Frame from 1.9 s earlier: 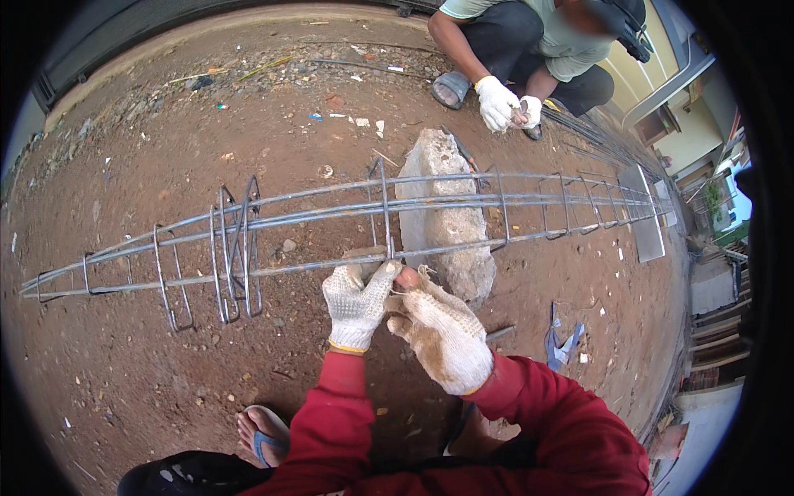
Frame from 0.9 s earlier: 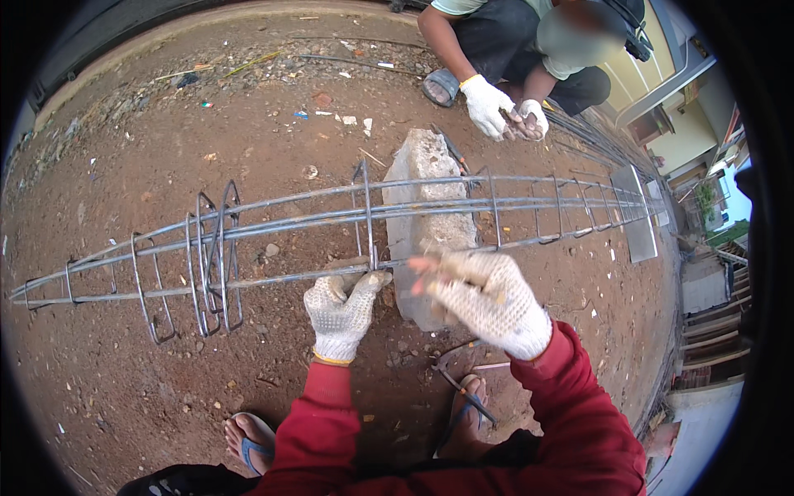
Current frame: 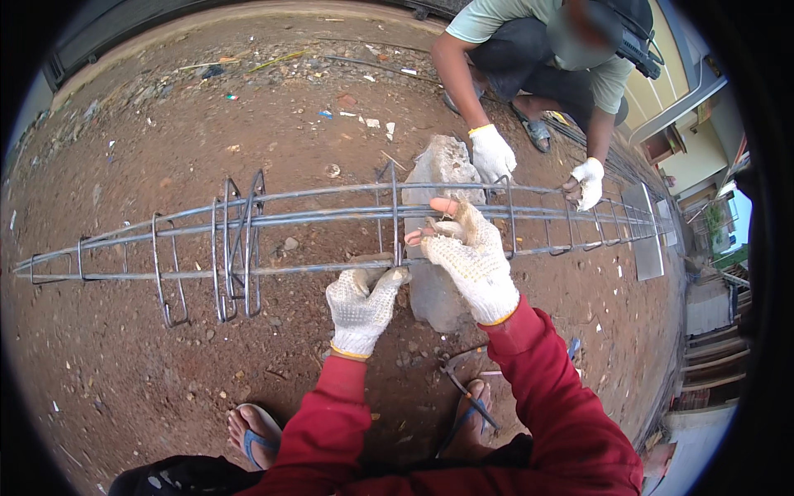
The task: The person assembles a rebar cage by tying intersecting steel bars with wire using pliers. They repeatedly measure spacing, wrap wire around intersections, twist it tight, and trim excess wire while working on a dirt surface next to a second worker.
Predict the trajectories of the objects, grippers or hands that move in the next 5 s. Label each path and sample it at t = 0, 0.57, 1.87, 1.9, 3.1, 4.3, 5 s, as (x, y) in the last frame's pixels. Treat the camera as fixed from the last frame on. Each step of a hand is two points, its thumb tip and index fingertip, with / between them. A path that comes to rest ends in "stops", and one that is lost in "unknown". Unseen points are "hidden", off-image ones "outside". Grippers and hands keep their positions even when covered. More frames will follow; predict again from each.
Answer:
thin tie wire: (403, 263) (395, 271) (449, 273) (447, 272) (390, 283) hidden (373, 288)
left hand: (396, 269)/(391, 270) (389, 280)/(386, 271) (393, 283)/(417, 275) (393, 284)/(417, 278) (388, 276)/(388, 287) (439, 365)/(452, 332) (384, 282)/(390, 286)
right hand: (426, 242)/(433, 205) (421, 307)/(407, 294) (429, 267)/(426, 232) (426, 267)/(421, 230) (366, 350)/(361, 338) (498, 370)/(498, 321) (487, 391)/(487, 376)

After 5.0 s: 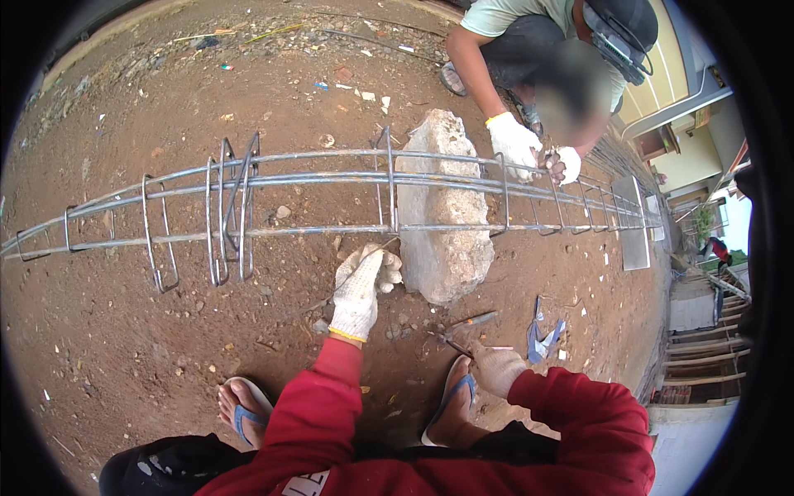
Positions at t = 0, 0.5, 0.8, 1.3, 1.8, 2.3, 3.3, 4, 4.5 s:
pliers with orange-banded handles: (462, 337) (401, 310) (401, 293) (434, 281) (439, 301) (458, 322) (470, 335) (473, 318) (493, 338)
thin tie wire: (366, 257) hidden hidden hidden (486, 272) hidden hidden hidden hidden
left hand: (377, 251)/(383, 255) (389, 253)/(420, 260) (413, 264)/(434, 262) (429, 266)/(446, 271) (419, 258)/(457, 243) (444, 243)/(459, 252) (481, 261)/(499, 244) (483, 258)/(503, 242) (480, 289)/(498, 283)
right hand: (475, 366)/(476, 351) (447, 356)/(466, 332) (439, 325)/(462, 307) (445, 300)/(469, 307) (474, 310)/(478, 319) (454, 396)/(516, 319) (461, 391)/(478, 363) (470, 382)/(502, 352) (510, 384)/(504, 389)

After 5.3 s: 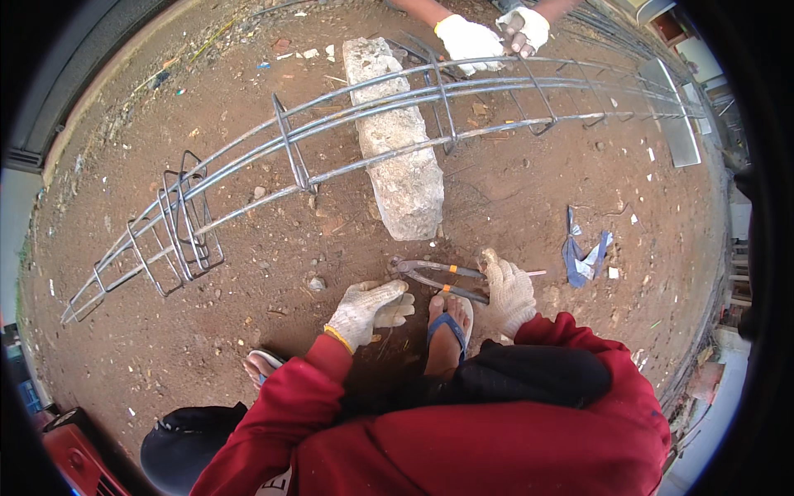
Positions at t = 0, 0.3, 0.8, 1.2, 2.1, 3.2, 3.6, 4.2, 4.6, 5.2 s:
pliers with orange-banded handles: (444, 278) (429, 305) (420, 307) (436, 315) (411, 325) stops
thin tie wire: (387, 335) (387, 306) (370, 316) (369, 333) hidden hidden hidden hidden hidden hidden
left hand: (392, 284)/(399, 289) (390, 309)/(391, 310) (373, 322)/(372, 323) (354, 294)/(357, 294) (250, 276)/(271, 261) (183, 215)/(195, 209) (185, 223)/(203, 213) (189, 268)/(230, 225) (202, 292)/(218, 270) (37, 284)/(39, 285)
right hand: (477, 295)/(485, 254) (447, 316)/(460, 294) (442, 318)/(458, 299) (452, 324)/(469, 303) (415, 294)/(407, 285) (237, 143)/(229, 128) (228, 151)/(237, 137) (235, 153)/(249, 134) (280, 136)/(248, 122) (442, 195)/(420, 178)

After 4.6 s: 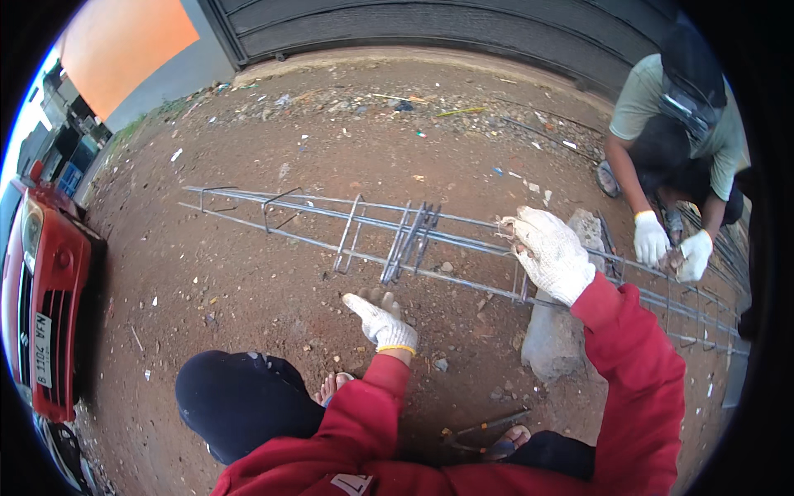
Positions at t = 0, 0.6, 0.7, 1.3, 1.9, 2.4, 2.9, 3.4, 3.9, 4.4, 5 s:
pink measuring stick: (566, 444) (566, 444) (566, 444) (566, 444) (566, 444) (566, 444) (566, 444) (566, 444) (556, 442) (568, 392) (472, 263)
single steel stirrup: hidden hidden hidden hidden (423, 241) (426, 240) (428, 237) (409, 233) (431, 245) (407, 241) (413, 239)
bunch of steel stirrups: (411, 242) (411, 242) (411, 242) (411, 242) (403, 247) (333, 235) (313, 221) stops
left hand: (347, 298)/(364, 293) (205, 142)/(203, 145) (184, 165)/(181, 167) (330, 226)/(327, 205) (411, 272)/(438, 195) (338, 259)/(362, 190) (424, 278)/(443, 206) (411, 271)/(427, 190) (438, 271)/(439, 266) (371, 250)/(391, 257) (412, 265)/(416, 268)
right hand: (522, 249)/(513, 224) (593, 354)/(591, 336) (607, 367)/(603, 345) (551, 426)/(551, 407) (543, 437)/(540, 415) (549, 448)/(545, 426) (541, 447)/(535, 426) (614, 422)/(613, 416) (564, 446)/(566, 445) (582, 401)/(576, 392) (473, 268)/(466, 254)

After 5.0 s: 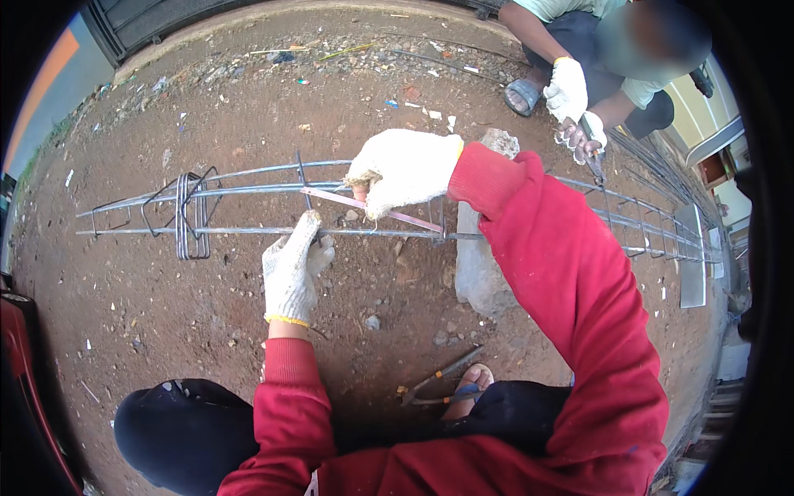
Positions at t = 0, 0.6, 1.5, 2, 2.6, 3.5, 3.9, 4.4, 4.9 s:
pink measuring stick: (372, 208) (369, 223) (440, 247) (525, 381) (521, 383) (509, 387) stops
single steel stirrup: (305, 195) (303, 185) (295, 179) (279, 178) (278, 186) (309, 179) (318, 175) stops
left hand: (309, 225)/(316, 227) (292, 221)/(306, 221) (277, 217)/(288, 210) (263, 216)/(265, 222) (266, 224)/(254, 220) (309, 216)/(273, 201) (319, 218)/(291, 212) (318, 216)/(290, 211) (318, 217)/(288, 223)
right hand: (376, 214)/(366, 199) (370, 225)/(359, 212) (451, 245)/(443, 229) (533, 375)/(533, 364) (435, 330)/(427, 318) (426, 239)/(395, 213) (338, 239)/(328, 232) (314, 294)/(313, 279) (343, 185)/(345, 170)

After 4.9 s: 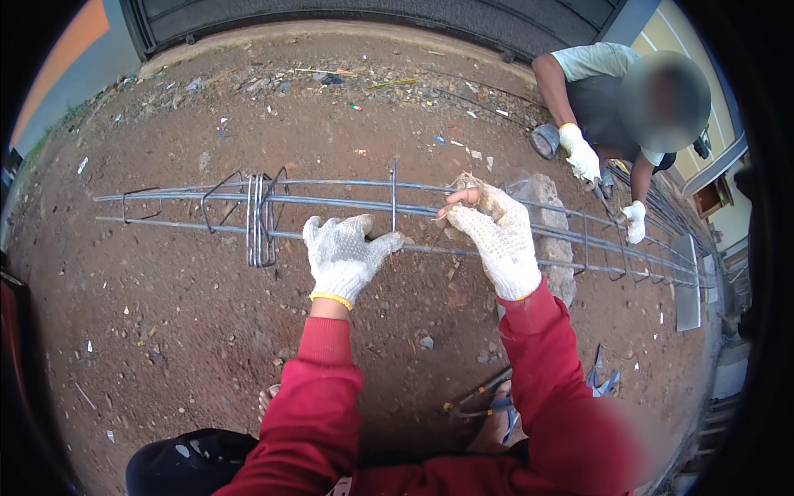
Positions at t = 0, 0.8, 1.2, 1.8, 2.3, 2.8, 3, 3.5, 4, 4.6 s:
left hand: (402, 239)/(365, 243) (402, 244)/(369, 243) (403, 241)/(366, 244) (401, 241)/(369, 239) (392, 238)/(361, 237) (394, 243)/(367, 246) (393, 241)/(369, 245) (391, 243)/(370, 243) (391, 262)/(369, 248) (387, 258)/(369, 249)
right hand: (454, 213)/(450, 200) (398, 201)/(398, 196) (413, 183)/(400, 174) (395, 209)/(397, 202) (386, 230)/(386, 226) (389, 233)/(385, 229) (385, 219)/(382, 216) (393, 231)/(389, 219) (398, 234)/(400, 226) (402, 249)/(402, 235)

